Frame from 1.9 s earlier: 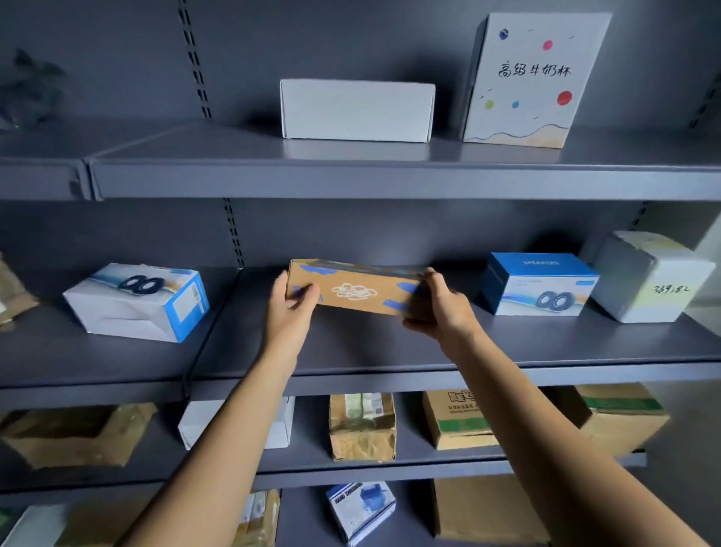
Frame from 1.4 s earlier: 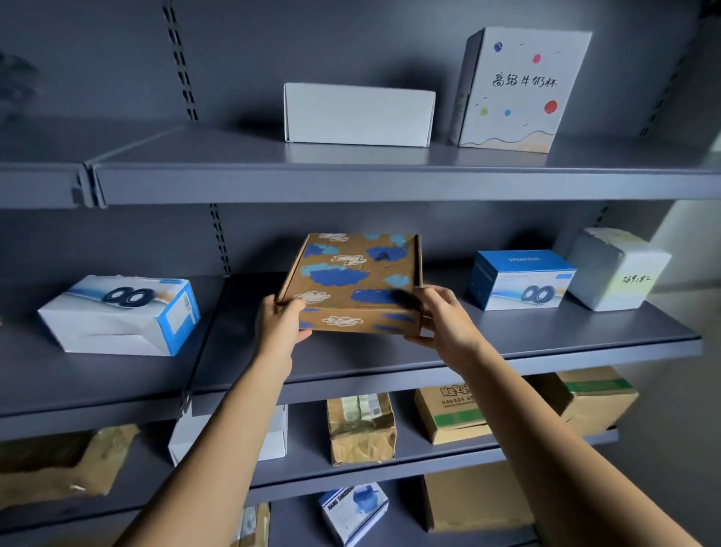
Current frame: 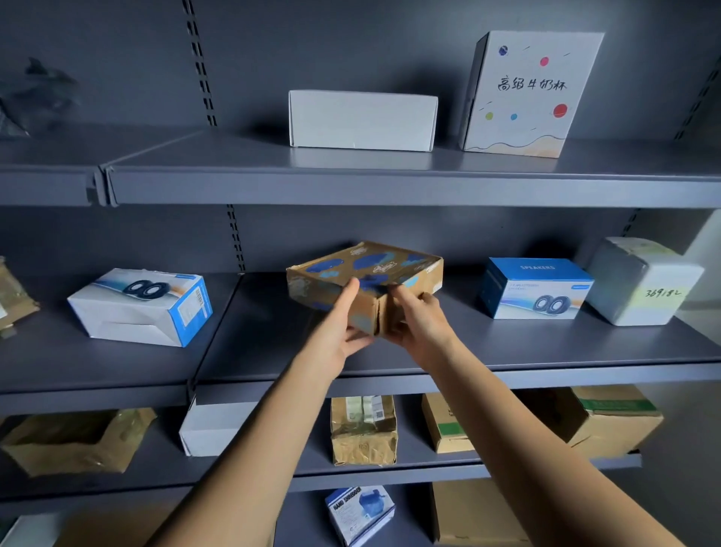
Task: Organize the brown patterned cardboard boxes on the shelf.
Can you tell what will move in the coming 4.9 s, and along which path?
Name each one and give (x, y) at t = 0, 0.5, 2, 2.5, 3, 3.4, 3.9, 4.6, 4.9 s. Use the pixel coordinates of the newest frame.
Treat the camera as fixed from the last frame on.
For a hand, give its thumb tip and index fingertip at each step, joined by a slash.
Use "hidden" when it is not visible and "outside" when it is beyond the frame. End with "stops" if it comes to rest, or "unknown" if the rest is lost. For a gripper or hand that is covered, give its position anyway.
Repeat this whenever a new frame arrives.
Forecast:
brown box with blue pattern: (366, 282) (378, 298) (379, 299) (383, 295) (379, 302) (371, 282) (362, 314) (359, 297) (363, 299)
left hand: (363, 281)/(360, 293) (321, 281)/(332, 298) (311, 282)/(320, 284) (307, 260)/(318, 274) (333, 289)/(311, 267) (297, 268)/(315, 282) (303, 310)/(302, 290) (295, 305)/(295, 288) (223, 296)/(231, 281)
right hand: (382, 283)/(391, 288) (457, 278)/(447, 297) (413, 327)/(430, 278) (423, 280)/(425, 276) (428, 275)/(431, 264) (445, 272)/(424, 267) (394, 332)/(393, 315) (316, 322)/(317, 311) (269, 309)/(265, 297)

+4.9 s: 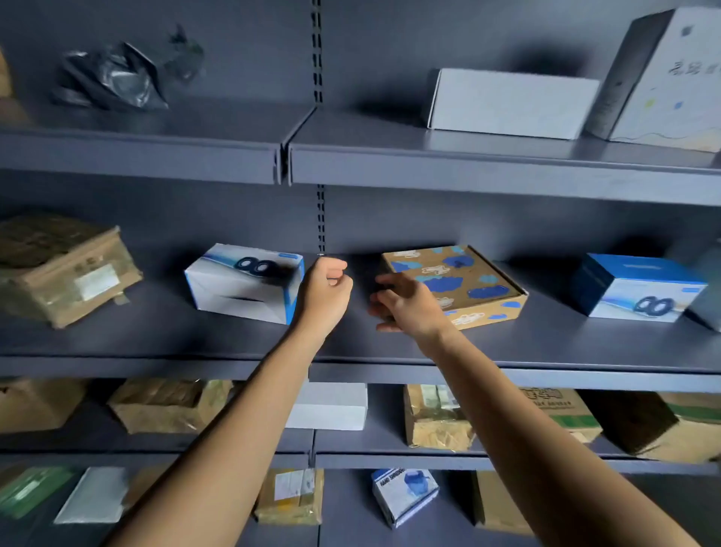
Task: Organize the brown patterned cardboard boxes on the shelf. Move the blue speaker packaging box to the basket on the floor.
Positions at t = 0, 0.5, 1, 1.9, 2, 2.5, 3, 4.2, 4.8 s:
blue and white speaker box: (246, 282) (246, 282) (243, 276) (220, 258) (233, 255) (220, 257) (227, 260) (210, 256) (238, 269)
left hand: (341, 278)/(346, 264) (214, 285)/(217, 273) (205, 270)/(204, 261) (223, 270)/(220, 250) (223, 269)/(220, 247) (218, 283)/(219, 255) (200, 261)/(194, 257) (190, 247)/(202, 248) (177, 252)/(196, 258)
right hand: (384, 294)/(376, 281) (315, 294)/(306, 287) (284, 274)/(289, 272) (230, 261)/(253, 251) (235, 268)/(260, 245) (255, 268)/(246, 243) (274, 271)/(277, 254) (257, 270)/(238, 254) (289, 252)/(296, 247)

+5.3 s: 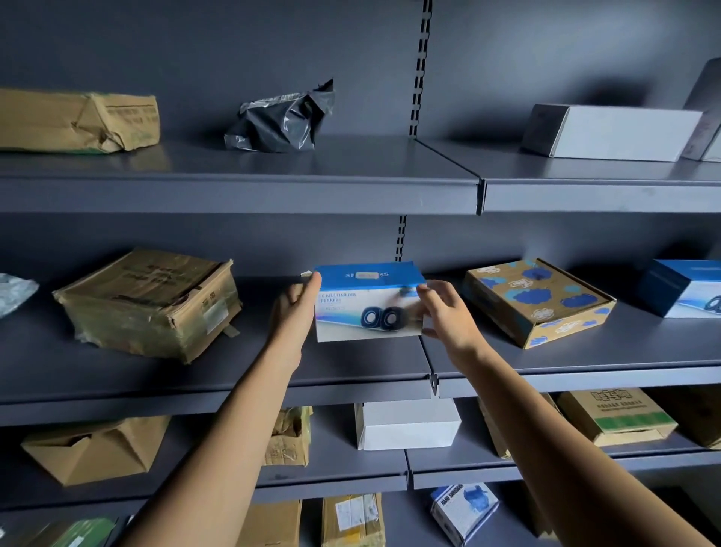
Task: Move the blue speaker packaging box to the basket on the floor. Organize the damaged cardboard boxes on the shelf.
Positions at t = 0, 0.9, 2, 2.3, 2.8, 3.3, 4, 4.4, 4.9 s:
blue and white speaker box: (368, 301) (372, 289) outside outside outside outside outside outside outside
left hand: (321, 273)/(321, 292) (330, 296)/(316, 268) outside/(701, 499) outside outside outside outside outside outside
right hand: (416, 287)/(414, 287) (410, 285)/(413, 282) outside outside outside outside outside outside outside

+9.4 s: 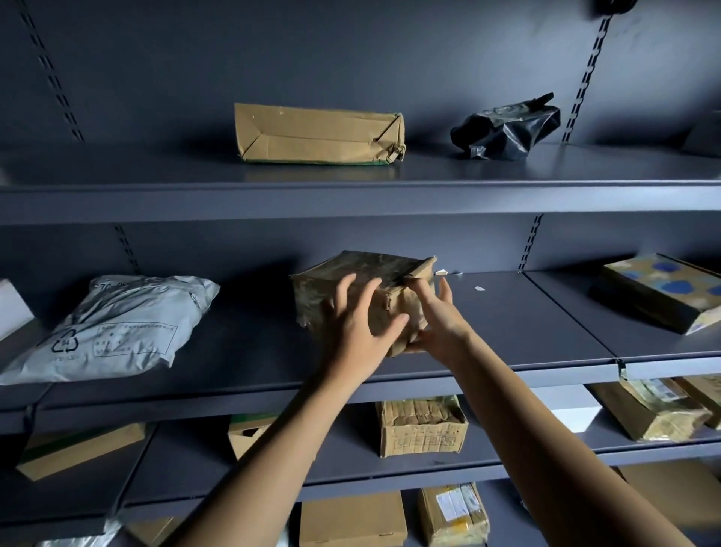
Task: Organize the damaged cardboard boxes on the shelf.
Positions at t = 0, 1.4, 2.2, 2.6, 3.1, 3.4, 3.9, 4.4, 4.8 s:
damaged taped cardboard box: (363, 300) (347, 306) (342, 302) (330, 295) (349, 290) (352, 297) (353, 312) (387, 336) (394, 339)
left hand: (405, 315)/(381, 287) (369, 325)/(309, 270) (286, 300)/(261, 271) (373, 300)/(327, 270) (310, 298)/(293, 272) (305, 308)/(293, 282) (290, 334)/(288, 302) (294, 391)/(308, 365) (301, 345)/(309, 354)
right hand: (405, 278)/(434, 281) (363, 307)/(372, 315) (387, 303)/(386, 296) (361, 315)/(367, 286) (410, 317)/(413, 282) (410, 328)/(394, 289) (414, 350)/(417, 311) (466, 361)/(480, 324) (472, 349)/(481, 303)

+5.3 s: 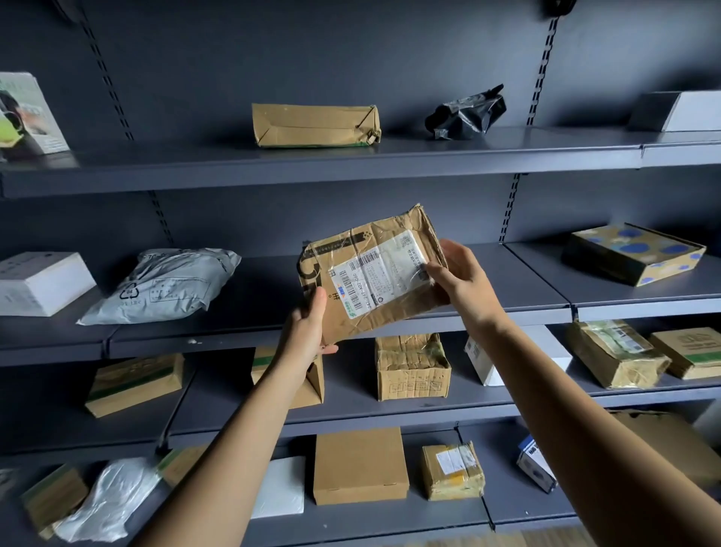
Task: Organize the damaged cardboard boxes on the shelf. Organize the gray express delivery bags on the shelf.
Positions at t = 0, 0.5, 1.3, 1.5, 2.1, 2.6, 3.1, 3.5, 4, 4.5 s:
damaged taped cardboard box: (374, 274) (374, 276) (363, 319) (369, 323) (360, 315) (355, 275) (334, 262) (333, 267) (335, 261) (336, 262)
left hand: (322, 286)/(311, 302) (319, 296)/(322, 306) (321, 257)/(317, 273) (336, 253)/(330, 270) (331, 245)/(326, 250) (326, 243)/(307, 255) (282, 250)/(267, 250) (283, 275)/(272, 272) (260, 270)/(260, 259) (167, 284)/(169, 275)
right hand: (422, 260)/(434, 244) (417, 273)/(425, 256) (391, 315)/(401, 283) (385, 330)/(385, 299) (378, 322)/(388, 290) (347, 310)/(378, 252) (348, 274)/(377, 241) (344, 270)/(357, 236) (297, 266)/(300, 244) (226, 291)/(232, 280)

